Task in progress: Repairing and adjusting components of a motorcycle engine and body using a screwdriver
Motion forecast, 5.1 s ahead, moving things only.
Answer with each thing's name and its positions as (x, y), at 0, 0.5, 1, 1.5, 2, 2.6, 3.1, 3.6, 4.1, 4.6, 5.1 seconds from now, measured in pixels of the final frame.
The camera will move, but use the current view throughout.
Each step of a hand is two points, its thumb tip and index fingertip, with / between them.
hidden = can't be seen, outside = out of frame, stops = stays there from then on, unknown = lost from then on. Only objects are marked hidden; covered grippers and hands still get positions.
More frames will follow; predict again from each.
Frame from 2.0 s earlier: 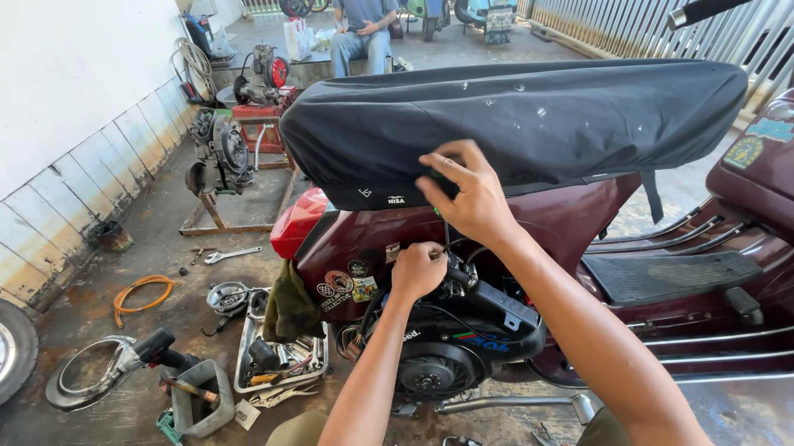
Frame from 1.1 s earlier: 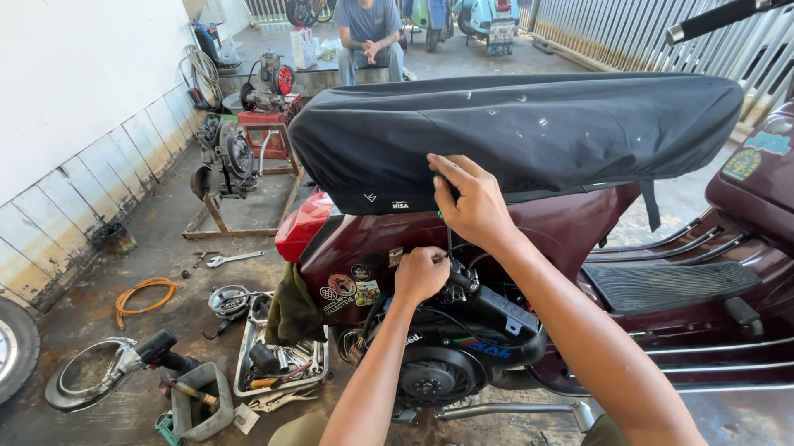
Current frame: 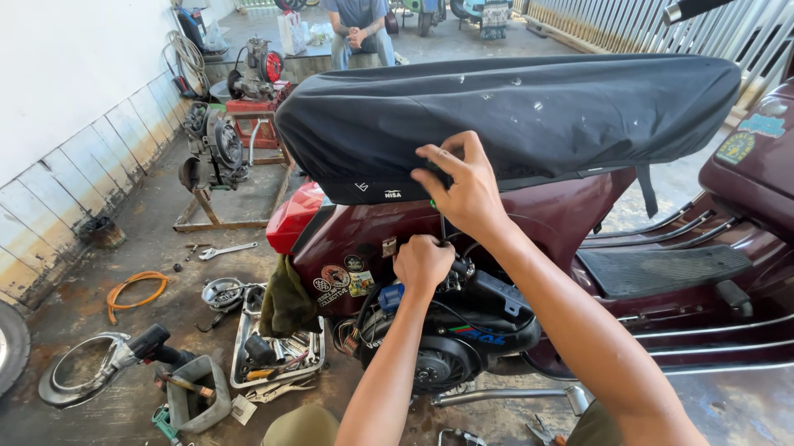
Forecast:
right hand: (420, 172)/(418, 147) (421, 170)/(417, 144) (419, 176)/(417, 149) (424, 175)/(422, 150) (424, 178)/(425, 152) (436, 177)/(429, 147) (434, 180)/(428, 149) (432, 180)/(427, 148) (436, 181)/(429, 148) (440, 182)/(429, 150) (451, 184)/(442, 152)

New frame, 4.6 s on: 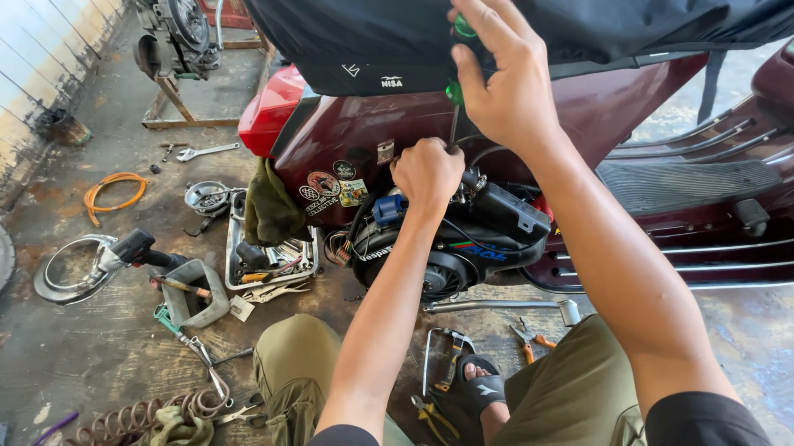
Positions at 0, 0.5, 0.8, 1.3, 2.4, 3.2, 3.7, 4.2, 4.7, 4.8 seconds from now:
green and black screwdriver: (457, 84) (470, 83) (485, 72) (520, 62) (563, 68) (557, 72) (554, 76) stops
right hand: (459, 55)/outside (476, 58)/outside (499, 45)/(499, 2) (545, 25)/(551, 4) (598, 29)/outside (591, 30)/(606, 9) (587, 41)/(607, 12) (586, 44)/(617, 8) (584, 49)/(608, 16) (582, 48)/(609, 13)

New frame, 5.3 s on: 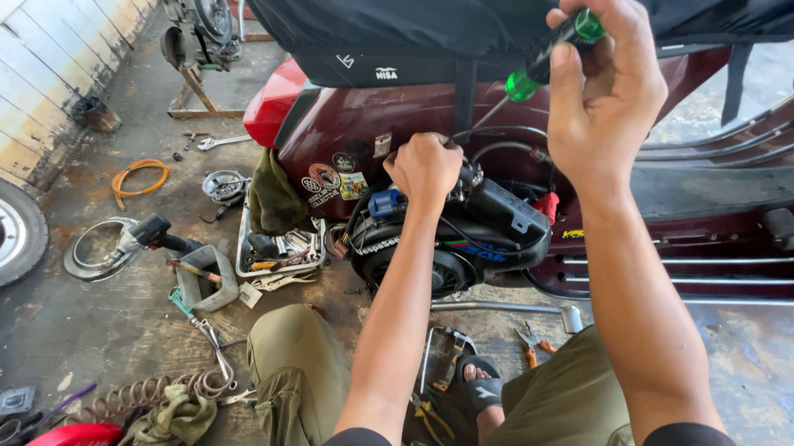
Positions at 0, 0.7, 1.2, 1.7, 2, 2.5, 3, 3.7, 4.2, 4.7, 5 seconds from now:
green and black screwdriver: (527, 79) (526, 69) (529, 61) (513, 64) (466, 56) (442, 53) (434, 53) (439, 76) (440, 81) (437, 81) (462, 68)
left hand: (452, 149)/(447, 148) (451, 149)/(442, 154) (449, 150)/(441, 149) (446, 155)/(439, 152) (441, 159)/(440, 155) (443, 157)/(441, 151) (443, 157)/(439, 151) (447, 155)/(438, 156) (446, 155)/(441, 155) (446, 155)/(438, 162) (449, 149)/(438, 154)
right hand: (558, 54)/(579, 5) (556, 50)/outside (564, 43)/outside (536, 50)/outside (469, 46)/outside (442, 38)/outside (433, 37)/outside (427, 89)/(445, 29) (431, 104)/(431, 77) (421, 111)/(441, 85) (452, 98)/(443, 63)

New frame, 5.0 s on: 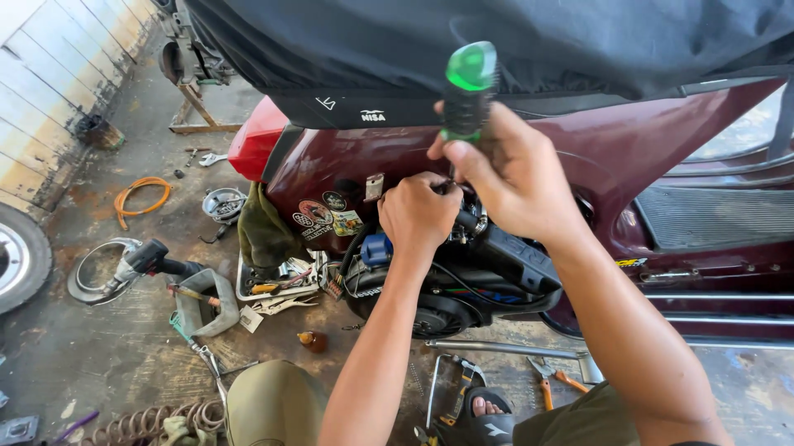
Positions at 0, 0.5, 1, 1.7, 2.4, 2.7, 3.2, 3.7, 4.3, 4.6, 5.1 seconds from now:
green and black screwdriver: (464, 118) (567, 110) (557, 120) (553, 124) (547, 126) (549, 124) (547, 125) (550, 118) (463, 124) (456, 122) (442, 133)
left hand: (454, 185)/(442, 189) (451, 181)/(441, 185) (450, 184)/(440, 184) (449, 184)/(441, 185) (451, 183)/(439, 186) (448, 184)/(441, 177) (446, 185)/(446, 173) (449, 200)/(444, 195) (442, 199)/(441, 193) stops
right hand: (454, 151)/(442, 112) (535, 145)/(537, 92) (528, 153)/(530, 101) (525, 158)/(525, 105) (521, 159)/(521, 107) (521, 160)/(523, 108) (522, 159)/(523, 108) (522, 151)/(539, 94) (446, 152)/(464, 111) (442, 150)/(460, 111) (436, 156)/(434, 102)

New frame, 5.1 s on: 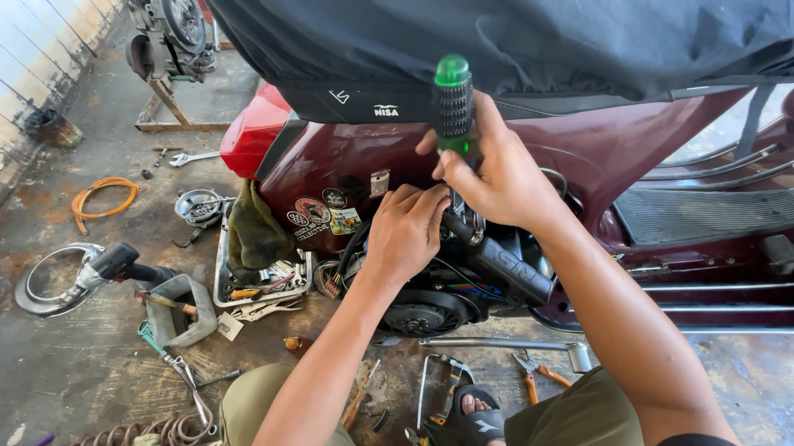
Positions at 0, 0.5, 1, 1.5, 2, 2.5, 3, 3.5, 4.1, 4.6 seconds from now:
green and black screwdriver: (454, 131) (441, 130) (455, 128) (456, 130) (455, 128) (445, 129) (437, 134) (438, 133) (437, 135) (450, 134)
left hand: (446, 198)/(448, 189) (438, 199)/(443, 197) (443, 200)/(449, 191) (442, 195)/(448, 186) (423, 192)/(439, 178) (437, 198)/(441, 191) (445, 198)/(446, 196) stops
right hand: (448, 154)/(448, 101) (410, 138)/(426, 143) (425, 145)/(435, 175) (439, 159)/(447, 132) (453, 145)/(439, 133) (451, 149)/(437, 139) (439, 168)/(441, 134) (437, 168)/(443, 163) (440, 168)/(443, 167) (432, 170)/(443, 171)

